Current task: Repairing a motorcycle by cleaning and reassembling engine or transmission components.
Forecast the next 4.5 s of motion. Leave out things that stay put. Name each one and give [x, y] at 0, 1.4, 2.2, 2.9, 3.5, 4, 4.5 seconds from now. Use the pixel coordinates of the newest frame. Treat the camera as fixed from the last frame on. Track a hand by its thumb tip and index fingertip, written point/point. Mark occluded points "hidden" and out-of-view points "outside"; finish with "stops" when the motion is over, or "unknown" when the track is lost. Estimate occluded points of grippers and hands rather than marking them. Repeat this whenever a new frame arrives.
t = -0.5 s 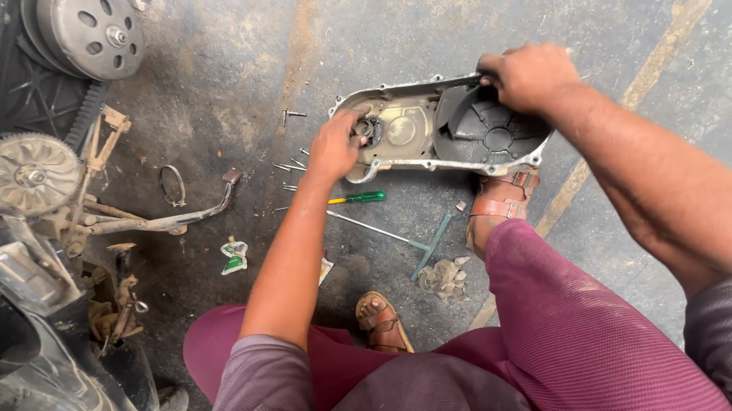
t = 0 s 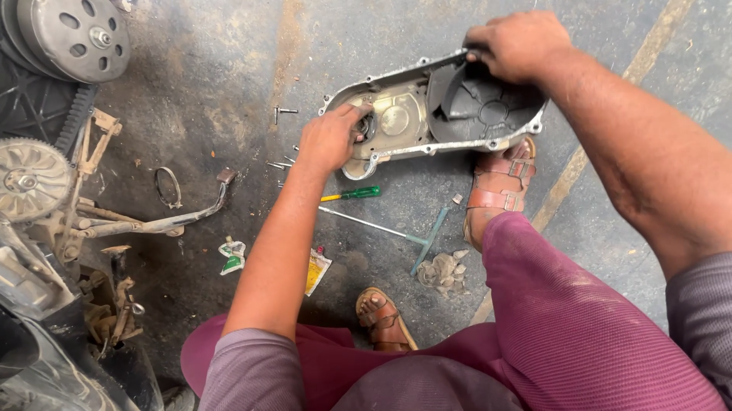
metal transmission cover: [437, 112] [438, 63] [454, 73] [438, 88] [418, 105] stops
dirty gray rag: [443, 272] [443, 272] [443, 272] [453, 268] [514, 81] [478, 95] [460, 100]
left hand: [358, 138]/[370, 108] [367, 117]/[366, 89] [389, 163]/[383, 112] [450, 304]/[457, 278] [482, 142]/[468, 93] [393, 146]/[454, 131] [462, 172]/[492, 160]
right hand: [474, 58]/[471, 45] [530, 99]/[544, 62] outside [563, 10]/outside [509, 141]/[448, 112] [468, 138]/[440, 121] [465, 121]/[461, 90]

